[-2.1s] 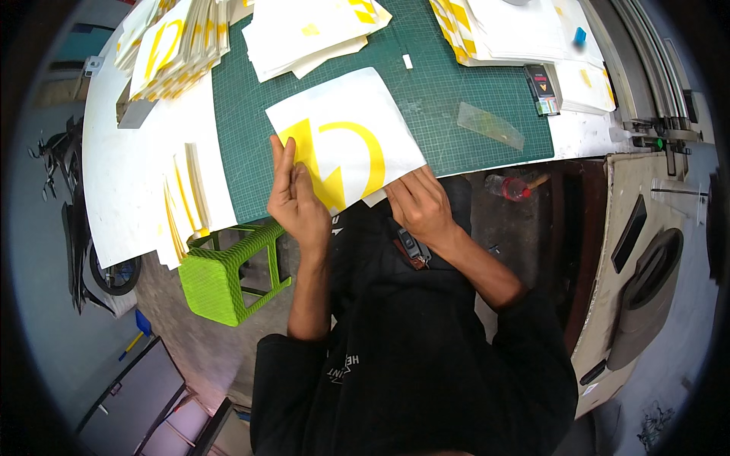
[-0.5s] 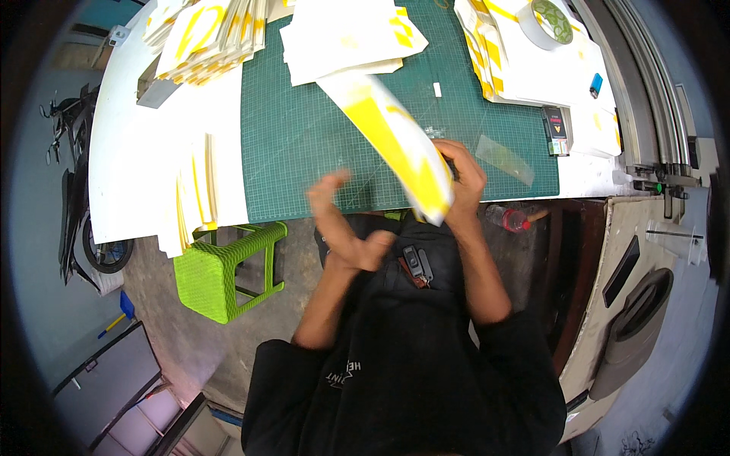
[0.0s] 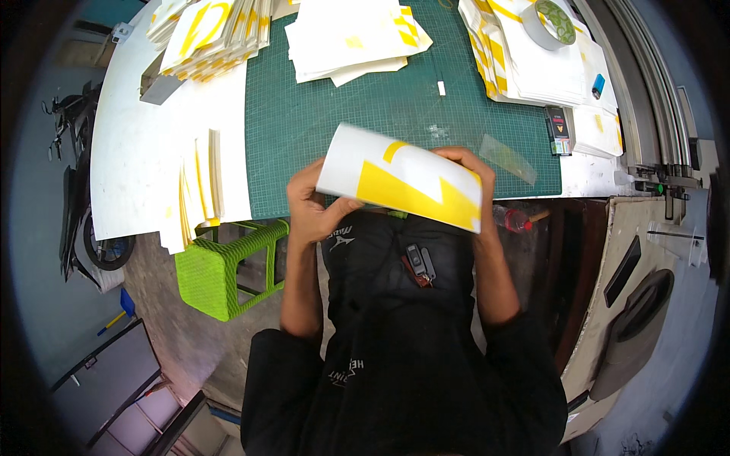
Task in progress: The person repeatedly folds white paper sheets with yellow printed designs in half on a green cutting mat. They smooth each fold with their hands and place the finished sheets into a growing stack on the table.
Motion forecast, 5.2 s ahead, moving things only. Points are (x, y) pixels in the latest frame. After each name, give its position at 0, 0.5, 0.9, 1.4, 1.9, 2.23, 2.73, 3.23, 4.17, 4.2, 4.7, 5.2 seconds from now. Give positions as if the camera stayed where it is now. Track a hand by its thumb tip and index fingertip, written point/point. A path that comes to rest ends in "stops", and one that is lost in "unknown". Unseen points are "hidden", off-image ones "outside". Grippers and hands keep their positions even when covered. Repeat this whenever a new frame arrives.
white paper sheet with yellow print: (399, 179) (380, 143) (370, 141) (376, 170) (371, 135) stops
left hand: (360, 195)/(353, 174) (335, 130)/(335, 136) (323, 143)/(324, 136) (334, 199)/(338, 189) (334, 158)/(300, 140) (404, 195)/(403, 160) (402, 196)/(403, 159) (402, 174)/(396, 141) stops
right hand: (430, 176)/(431, 156) (467, 153)/(482, 129) (421, 173)/(423, 162) (435, 189)/(431, 181) (421, 159)/(432, 145) (430, 178)/(442, 165) (419, 212)/(425, 194) (418, 209)/(421, 192) (415, 190)/(420, 169) (415, 191)/(420, 169) (416, 195)/(420, 171) (435, 177)/(432, 170)

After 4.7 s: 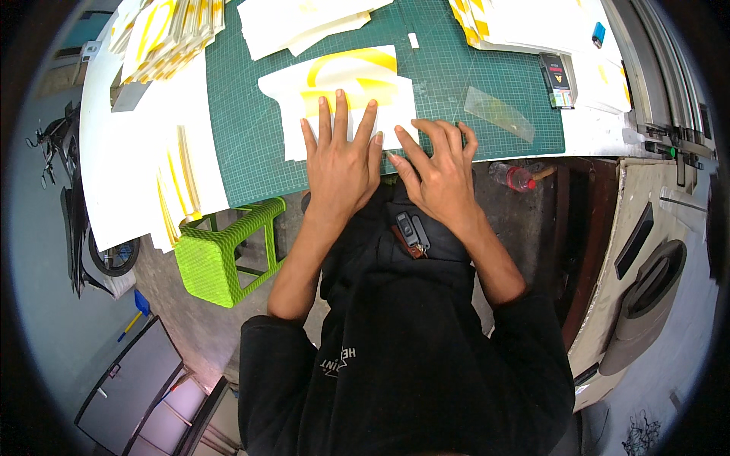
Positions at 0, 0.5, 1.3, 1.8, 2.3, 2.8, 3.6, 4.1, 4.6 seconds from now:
right hand: (397, 161)/(398, 134) (416, 139)/(413, 132) (403, 145)/(412, 128) (406, 145)/(412, 126) (395, 184)/(401, 155) (398, 192)/(405, 163) (397, 181)/(404, 163) (402, 168)/(406, 160) (400, 170)/(405, 158)

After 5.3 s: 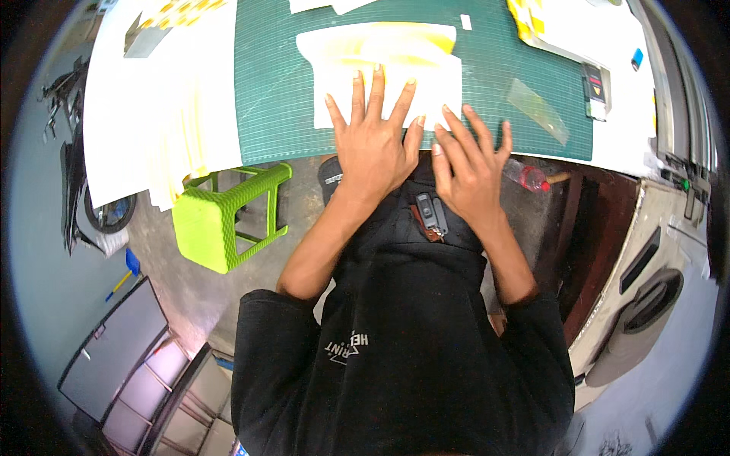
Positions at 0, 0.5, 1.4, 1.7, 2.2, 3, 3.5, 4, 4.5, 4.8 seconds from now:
left hand: (413, 120)/(406, 83) (319, 119)/(315, 89) (403, 117)/(403, 70) (404, 116)/(402, 68) unknown
right hand: (436, 150)/(436, 132) (438, 148)/(437, 132) (438, 151)/(438, 132) (431, 136)/(433, 124) (419, 78)/(420, 42) (421, 73)/(422, 27) (428, 68)/(427, 25) (417, 112)/(412, 77) (416, 116)/(423, 85) (443, 96)/(463, 68)

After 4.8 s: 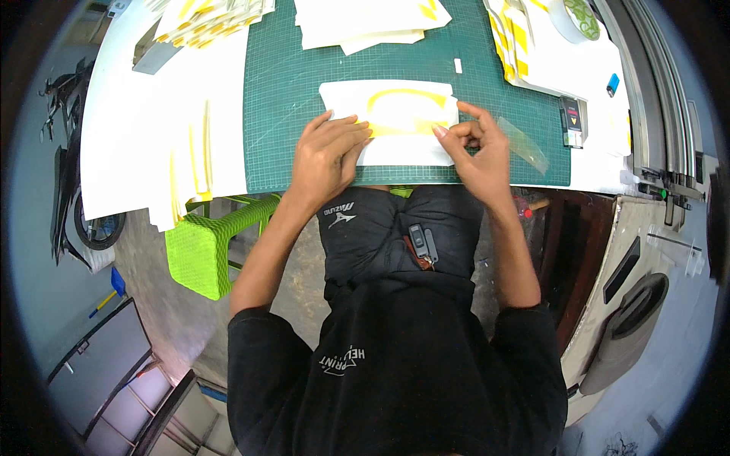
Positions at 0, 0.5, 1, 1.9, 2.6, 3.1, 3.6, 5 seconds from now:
left hand: (359, 141)/(368, 132) (359, 142)/(370, 132) (367, 159)/(376, 143) (382, 184)/(377, 150) (432, 194)/(412, 139) unknown
right hand: (436, 134)/(454, 108) (430, 141)/(425, 126) (424, 157)/(415, 143) (415, 172)/(416, 149) (436, 171)/(434, 151) (402, 103)/(397, 87) (389, 120)/(381, 109) (375, 147)/(386, 100)

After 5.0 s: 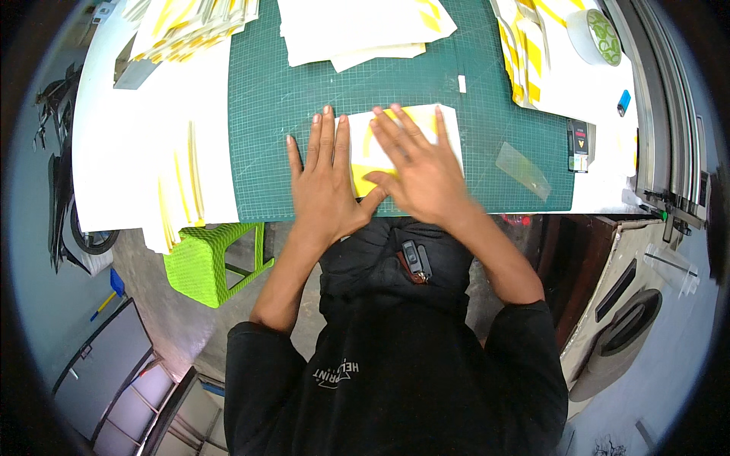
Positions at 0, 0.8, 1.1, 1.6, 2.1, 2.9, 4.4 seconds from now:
left hand: (388, 184)/(340, 118) (403, 160)/(398, 111) (416, 160)/(415, 116) (427, 158)/(438, 118) (404, 165)/(408, 117) (366, 162)/(355, 106) (372, 189)/(324, 119)
right hand: (370, 173)/(381, 120) (389, 230)/(407, 188) (390, 234)/(406, 195) (397, 235)/(414, 195) (410, 227)/(425, 189) (418, 148)/(437, 114) (393, 182)/(393, 171)

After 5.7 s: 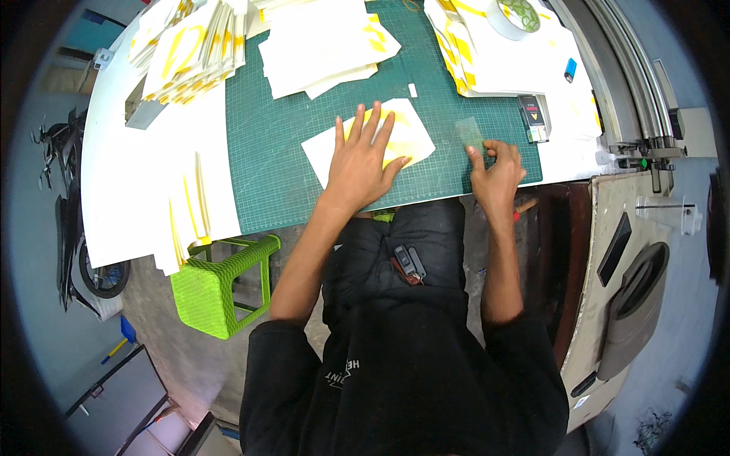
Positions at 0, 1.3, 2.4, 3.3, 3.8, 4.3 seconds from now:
white paper sheet with yellow print: (368, 146) (365, 170) (364, 175) (366, 175) (368, 177) (365, 171)
clear plastic strip: (471, 141) (419, 147) (426, 154) (429, 159) (449, 159) (449, 159)
left hand: (402, 157)/(389, 115) (402, 187)/(403, 148) (400, 184)/(403, 147) (412, 187)/(408, 145) (402, 176)/(408, 143) (400, 178)/(417, 152)
right hand: (469, 151)/(485, 144) (420, 154)/(425, 158) (429, 159)/(432, 160) (429, 163)/(431, 161) (415, 179)/(425, 165) (408, 208)/(418, 182)

